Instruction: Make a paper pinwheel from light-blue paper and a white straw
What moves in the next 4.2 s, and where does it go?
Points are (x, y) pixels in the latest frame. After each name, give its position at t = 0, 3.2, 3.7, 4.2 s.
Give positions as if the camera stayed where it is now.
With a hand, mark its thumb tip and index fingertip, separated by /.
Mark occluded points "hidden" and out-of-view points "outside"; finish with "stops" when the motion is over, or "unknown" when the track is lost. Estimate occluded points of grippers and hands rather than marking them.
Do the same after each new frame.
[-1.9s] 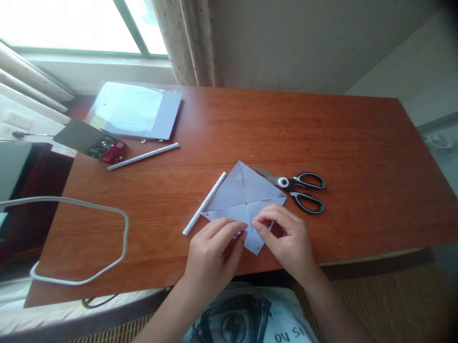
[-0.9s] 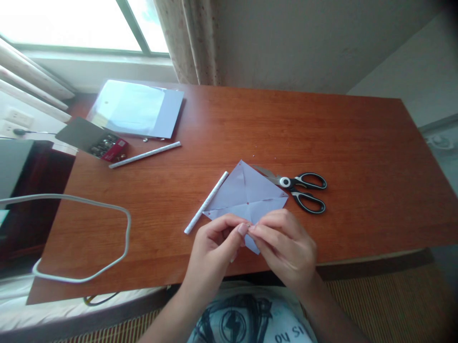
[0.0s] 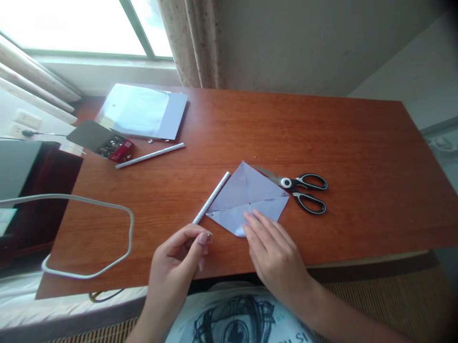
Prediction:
light-blue pinwheel paper: (249, 203) (246, 219) stops
right hand: (253, 240)/(241, 228) (267, 257)/(254, 260) stops

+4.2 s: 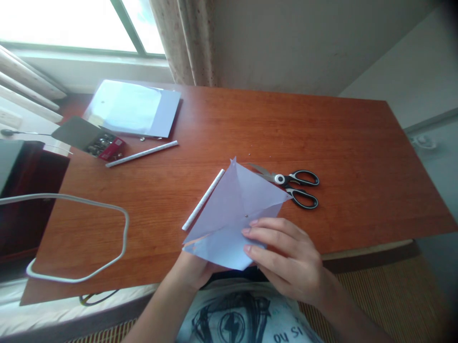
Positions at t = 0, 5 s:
left hand: (228, 227)/(238, 226) (233, 216)/(232, 217)

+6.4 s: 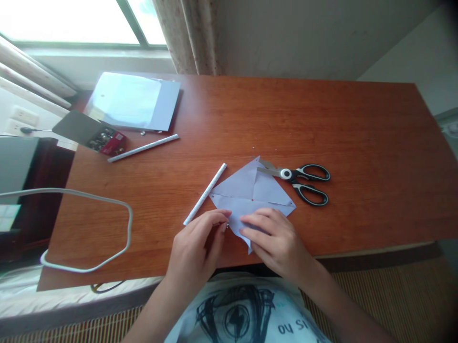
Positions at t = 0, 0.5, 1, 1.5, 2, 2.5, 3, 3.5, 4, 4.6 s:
light-blue pinwheel paper: (252, 199) (243, 211) (249, 209) (242, 211) (242, 208) (242, 208) (242, 208) (242, 208) (242, 209) (247, 205)
small metal thumbtack: (227, 225) (209, 218) (211, 203) (213, 189) (222, 207) (239, 210) (249, 224) (245, 242) (216, 229) (229, 245)
white straw: (205, 193) (205, 193) (205, 193) (206, 173) stops
left hand: (222, 229)/(228, 225) (206, 221)/(211, 217) (206, 206)/(211, 203) (213, 188)/(216, 187) (221, 208)/(223, 209) (236, 213)/(240, 215) (245, 228)/(250, 226) (248, 241)/(245, 242) (214, 227)/(213, 229) (223, 244)/(226, 245)
right hand: (250, 236)/(241, 234) (268, 216)/(262, 210) (276, 205)/(270, 197) (266, 210)/(259, 201) (268, 186)/(265, 175) (242, 210)/(239, 214) (246, 222)/(250, 229) (245, 235)/(249, 244) (234, 256)/(230, 248) (249, 229)/(241, 233)

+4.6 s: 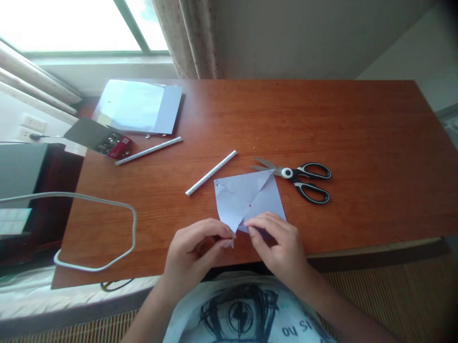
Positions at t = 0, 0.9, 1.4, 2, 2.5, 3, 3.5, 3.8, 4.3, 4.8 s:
small metal thumbtack: (233, 243) (236, 246) (237, 247) hidden hidden (246, 236) hidden hidden hidden hidden
left hand: (227, 242)/(230, 242) (236, 233)/(242, 234) (240, 237)/(248, 241) (242, 232)/(247, 234) (242, 235)/(241, 231) (241, 238)/(244, 237) (237, 236)/(245, 240) (238, 238)/(244, 241) (231, 242)/(237, 248) (232, 241)/(238, 248)
right hand: (251, 227)/(244, 231) (266, 217)/(261, 216) (253, 226)/(250, 229) (254, 231)/(248, 235) (254, 234)/(247, 237) (253, 233)/(248, 239) (283, 204)/(276, 199) (292, 199)/(282, 194) (286, 200)/(273, 198) (273, 205)/(262, 208)

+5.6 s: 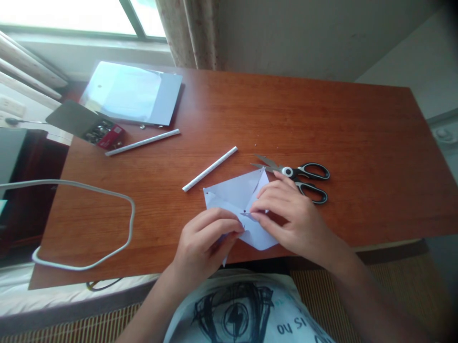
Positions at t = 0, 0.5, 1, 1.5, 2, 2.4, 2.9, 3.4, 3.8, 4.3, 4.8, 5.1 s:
light-blue pinwheel paper: (243, 209) (243, 211) (244, 212) (245, 213) (247, 209) (245, 211) (242, 210) (241, 210) (241, 217) (243, 213) (247, 218) (248, 214)
small metal thumbtack: hidden hidden (244, 225) hidden hidden hidden hidden hidden (240, 212) (243, 215) (247, 220) (246, 219)
left hand: (236, 231)/(243, 234) (238, 227)/(245, 228) (238, 228)/(244, 231) (237, 230)/(245, 232) (239, 233)/(249, 238) (243, 242)/(250, 247) (238, 238)/(246, 244) (230, 223)/(240, 223) (232, 220)/(242, 221) (230, 220)/(240, 220) (237, 226)/(249, 227) (240, 231)/(253, 232)
right hand: (254, 211)/(254, 220) (253, 218)/(251, 225) (254, 223)/(251, 231) (255, 227)/(253, 234) (269, 205)/(261, 204) (263, 171)/(251, 186) (247, 191)/(250, 198) (246, 197)/(249, 204) (249, 205)/(249, 213) (257, 207)/(252, 221) (258, 215)/(256, 220) (255, 177)/(249, 180)

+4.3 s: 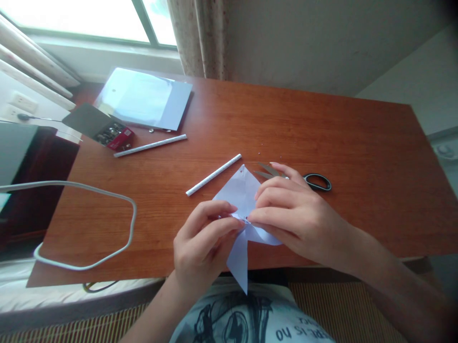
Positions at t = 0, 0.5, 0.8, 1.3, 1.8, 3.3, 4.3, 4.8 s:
light-blue pinwheel paper: (245, 220) (249, 226) (250, 221) (249, 228) (245, 233) (237, 232) (242, 234) (248, 229)
small metal thumbtack: (245, 222) (249, 228) (248, 227) (247, 225) (236, 226) hidden hidden hidden
left hand: (232, 227)/(243, 227) (239, 233)/(251, 235) (242, 239)/(254, 240) (239, 228)/(242, 228) (236, 227)/(232, 223) (235, 254)/(245, 253) (246, 255)/(249, 257) (243, 253)/(251, 249)
right hand: (260, 215)/(254, 229) (261, 223)/(258, 228) (258, 186)/(253, 188) (244, 193)/(239, 187) (237, 202)/(234, 203) (251, 230)/(245, 234) (241, 204)/(240, 209) (267, 208)/(254, 221)

